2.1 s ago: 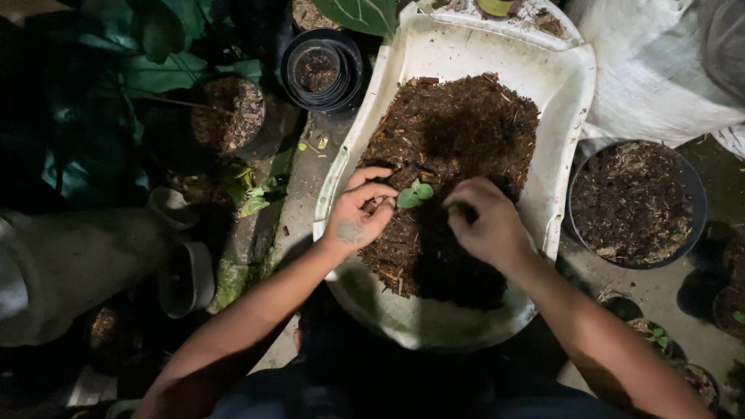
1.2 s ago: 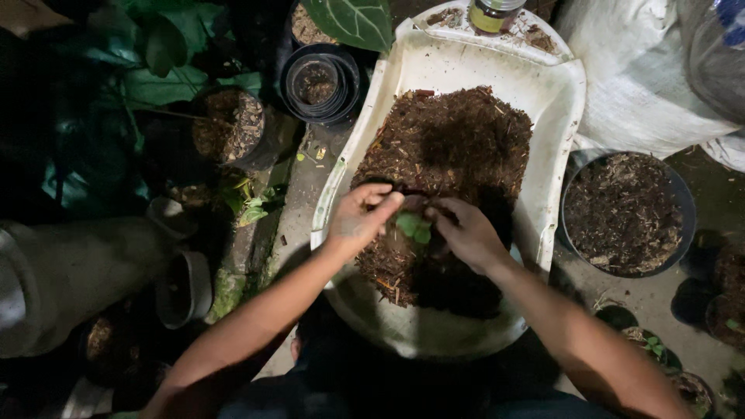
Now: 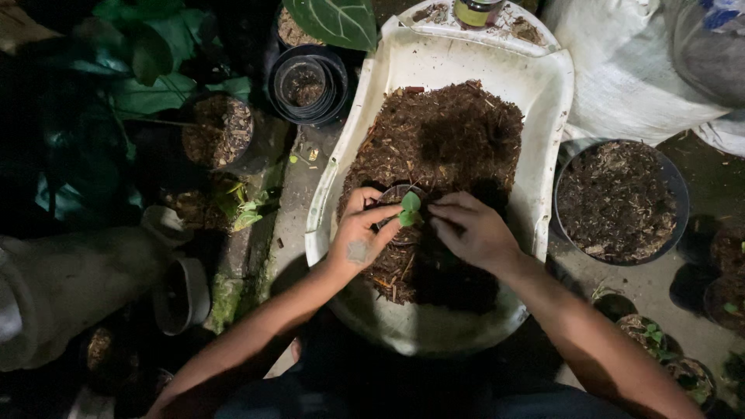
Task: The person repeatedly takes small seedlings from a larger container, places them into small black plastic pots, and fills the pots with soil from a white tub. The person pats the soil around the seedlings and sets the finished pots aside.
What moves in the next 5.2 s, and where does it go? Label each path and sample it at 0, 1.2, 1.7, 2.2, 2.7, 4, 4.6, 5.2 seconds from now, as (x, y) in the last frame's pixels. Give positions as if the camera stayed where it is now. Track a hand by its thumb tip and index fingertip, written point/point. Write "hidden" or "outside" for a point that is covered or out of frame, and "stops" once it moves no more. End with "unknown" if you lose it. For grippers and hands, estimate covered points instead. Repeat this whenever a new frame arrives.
left hand: (399, 226)/(398, 208) (396, 239)/(397, 211) (392, 233)/(395, 212) (394, 233)/(394, 213) (378, 216)/(376, 191) (384, 226)/(411, 227) (404, 199)/(402, 188) (385, 211)/(394, 192)
right hand: (435, 225)/(430, 207) (435, 248)/(416, 230) (423, 225)/(420, 206) (417, 201)/(427, 179) (456, 213)/(470, 180) (414, 205)/(400, 174) (414, 203)/(417, 196) (426, 219)/(419, 193)

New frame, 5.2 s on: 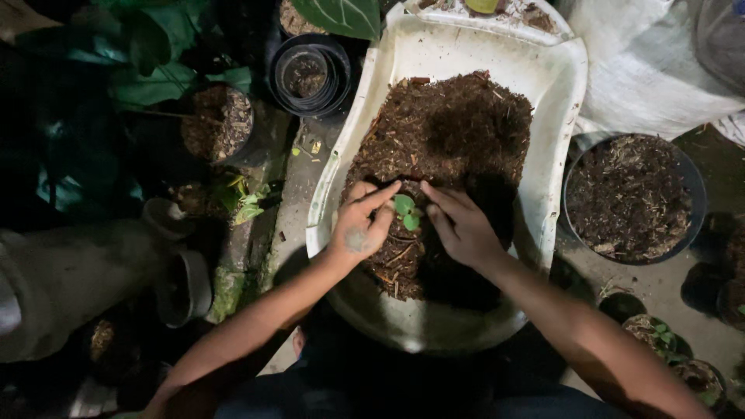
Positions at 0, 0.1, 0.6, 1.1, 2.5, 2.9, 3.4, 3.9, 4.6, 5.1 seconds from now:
left hand: (389, 204)/(398, 184) (392, 204)/(397, 186) (404, 233)/(403, 179) (413, 226)/(406, 183) (405, 225)/(392, 183) (401, 218)/(395, 192) (399, 209)/(388, 187) (408, 235)/(393, 195) (399, 201)/(396, 198) (402, 200)/(397, 200)
right hand: (431, 212)/(424, 185) (428, 207)/(417, 185) (454, 244)/(471, 213) (470, 261)/(465, 238) (427, 227)/(424, 211) (443, 212)/(438, 199) (423, 216)/(420, 195) (435, 225)/(428, 212) (426, 202)/(434, 191) (429, 202)/(432, 188)

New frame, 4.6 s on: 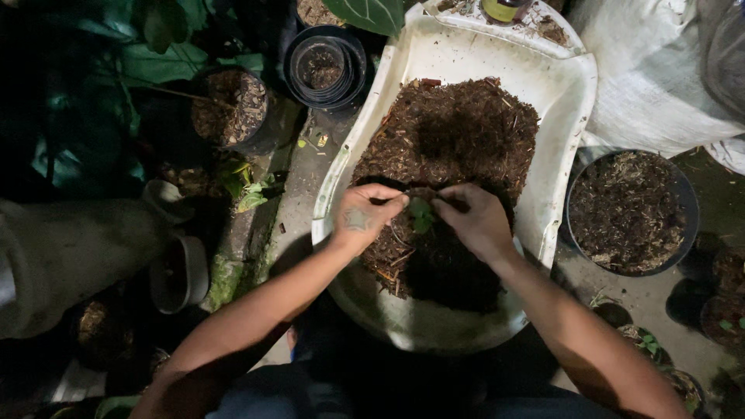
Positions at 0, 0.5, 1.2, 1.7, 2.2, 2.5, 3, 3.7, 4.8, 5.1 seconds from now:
small black pot with green seedling: (420, 215) (424, 215) (426, 200) (437, 215) (438, 229) (439, 227) (440, 218) (440, 207) (444, 240) (446, 259)
left hand: (406, 200)/(403, 198) (410, 199)/(404, 200) (408, 206)/(406, 175) (424, 259)/(420, 196) (419, 275)/(431, 214) (422, 269)/(430, 212) (433, 259)/(428, 233) (436, 251)/(423, 237) (417, 284)/(436, 254) (419, 298)/(438, 230)
right hand: (434, 203)/(441, 193) (437, 203)/(439, 190) (457, 194)/(453, 187) (479, 229)/(480, 178) (469, 277)/(469, 214) (463, 271)/(473, 219) (452, 265)/(464, 225) (466, 240)/(474, 233) (473, 218)/(464, 210) (465, 221)/(461, 222)

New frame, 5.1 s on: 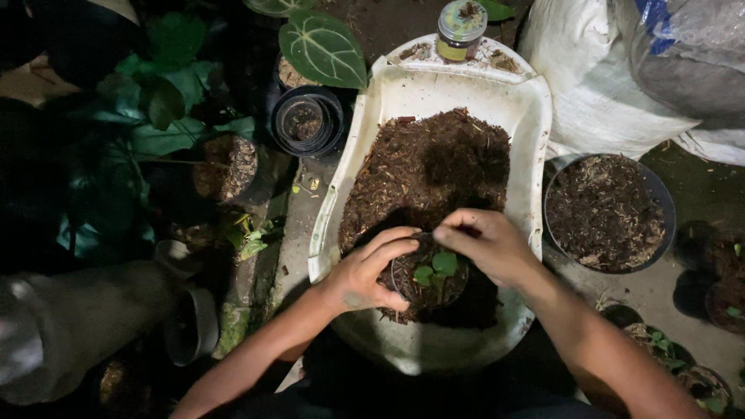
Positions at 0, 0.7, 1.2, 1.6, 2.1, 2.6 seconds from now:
small black pot with green seedling: (428, 272) (408, 233) (412, 242) (410, 235) (423, 220) (425, 258)
left hand: (408, 313)/(415, 245) (406, 269)/(389, 207) (405, 286)/(403, 206) (411, 276)/(391, 197) (410, 256)/(380, 192) (411, 232)/(412, 236)
right hand: (440, 235)/(438, 237) (450, 244)/(443, 203) (429, 277)/(431, 206) (445, 244)/(445, 199) (453, 228)/(449, 215) (444, 235)/(446, 240)

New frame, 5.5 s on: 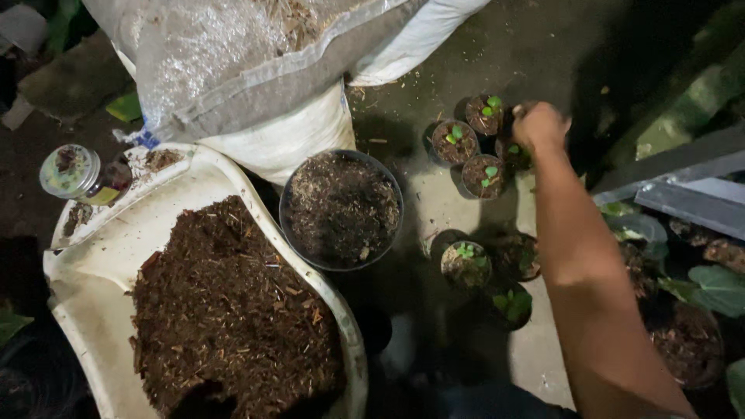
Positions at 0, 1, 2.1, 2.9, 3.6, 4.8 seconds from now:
small black pot with green seedling: (517, 149) (491, 197) stops
small black plastic pot: (466, 264) (408, 253) (328, 226) (289, 218) (341, 195) (318, 211)
small green seedling: (469, 253) (421, 251) (326, 226) (272, 210) (332, 186) (364, 177)
right hand: (517, 110)/(525, 109) (433, 288)/(413, 254) (371, 326)/(366, 302) (365, 211)/(363, 210) (326, 235)/(323, 186) (356, 184)/(363, 179)

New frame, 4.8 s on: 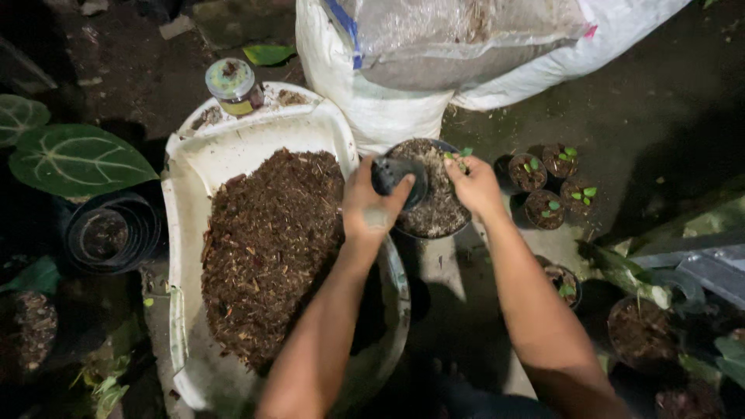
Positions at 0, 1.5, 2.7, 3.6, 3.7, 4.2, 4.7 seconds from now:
small black plastic pot: (397, 179) (293, 207) (224, 283) (242, 276) (240, 281) (225, 290) (237, 291)
small green seedling: (459, 155) (460, 169) (434, 169) stops
left hand: (410, 181)/(370, 156) (301, 251)/(275, 176) (249, 305)/(192, 264) (264, 300)/(216, 258) (262, 298)/(210, 261) (253, 313)/(217, 284) (263, 309)/(224, 293)
right hand: (447, 161)/(450, 161) (449, 180)/(458, 160) (318, 318)/(289, 287) (240, 287)/(218, 265) (241, 284)/(218, 268) (263, 246)/(256, 206) (251, 249)/(248, 237)

